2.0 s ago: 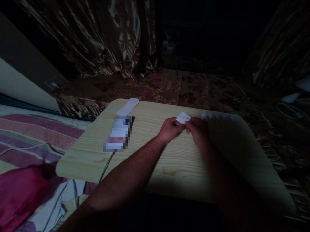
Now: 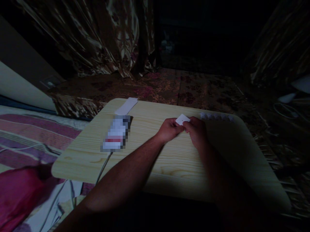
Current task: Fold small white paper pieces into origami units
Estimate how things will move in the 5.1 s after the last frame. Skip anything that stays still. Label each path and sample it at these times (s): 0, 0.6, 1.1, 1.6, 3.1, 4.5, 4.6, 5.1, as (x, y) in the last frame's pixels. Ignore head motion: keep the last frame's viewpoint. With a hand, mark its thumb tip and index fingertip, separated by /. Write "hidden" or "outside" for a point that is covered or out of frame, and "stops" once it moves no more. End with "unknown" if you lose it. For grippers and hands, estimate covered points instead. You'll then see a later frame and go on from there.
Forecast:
small folded white paper: (182, 119) (183, 120) (183, 120) (183, 119) (182, 118) (180, 124) (179, 125) (178, 127)
left hand: (186, 129)/(184, 130) (186, 130)/(182, 130) (186, 130)/(184, 129) (185, 129)/(182, 129) (186, 124)/(182, 125) (179, 119)/(177, 122) stops
right hand: (184, 123)/(185, 125) (185, 123)/(185, 126) (184, 123)/(185, 126) (184, 123)/(185, 125) (185, 121)/(188, 126) (183, 123)/(183, 119) (184, 124)/(183, 120) (183, 126)/(183, 125)

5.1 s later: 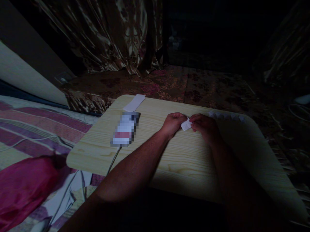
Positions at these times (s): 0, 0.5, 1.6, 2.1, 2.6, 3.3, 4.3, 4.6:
small folded white paper: (186, 125) (187, 125) (190, 119) (188, 116) stops
left hand: (188, 118)/(185, 122) (189, 119)/(187, 121) (189, 121)/(187, 116) (189, 119)/(184, 118) (190, 120)/(187, 120) stops
right hand: (192, 124)/(191, 123) (192, 122)/(192, 122) (194, 119)/(195, 115) (197, 117)/(198, 116) (193, 120)/(194, 120) (192, 122)/(190, 121) (193, 120)/(192, 121) (191, 120)/(192, 123)

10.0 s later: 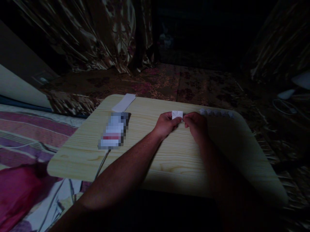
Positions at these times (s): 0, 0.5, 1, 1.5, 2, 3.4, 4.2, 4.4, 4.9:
left hand: (183, 118)/(180, 120) (184, 121)/(181, 122) (184, 122)/(181, 123) (184, 123)/(182, 123) (184, 123)/(183, 124) (186, 125)/(184, 126) (184, 124)/(184, 123) stops

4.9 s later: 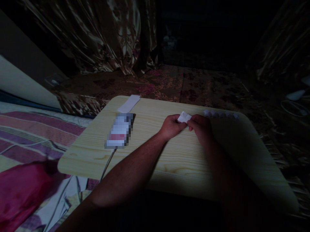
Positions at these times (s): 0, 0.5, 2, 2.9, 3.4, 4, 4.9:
small folded white paper: (184, 117) (184, 115) (182, 121) (180, 122) (180, 126) (184, 127) (185, 126)
left hand: (187, 124)/(187, 123) (188, 122)/(184, 121) (182, 115)/(179, 119) (181, 117)/(178, 119) (184, 120)/(180, 123) (184, 122)/(182, 124) (186, 122)/(184, 121)
right hand: (189, 122)/(191, 125) (189, 120)/(190, 123) (185, 121)/(186, 114) (185, 123)/(184, 117) (185, 124)/(185, 123) (186, 121)/(187, 121) (186, 120)/(188, 119)

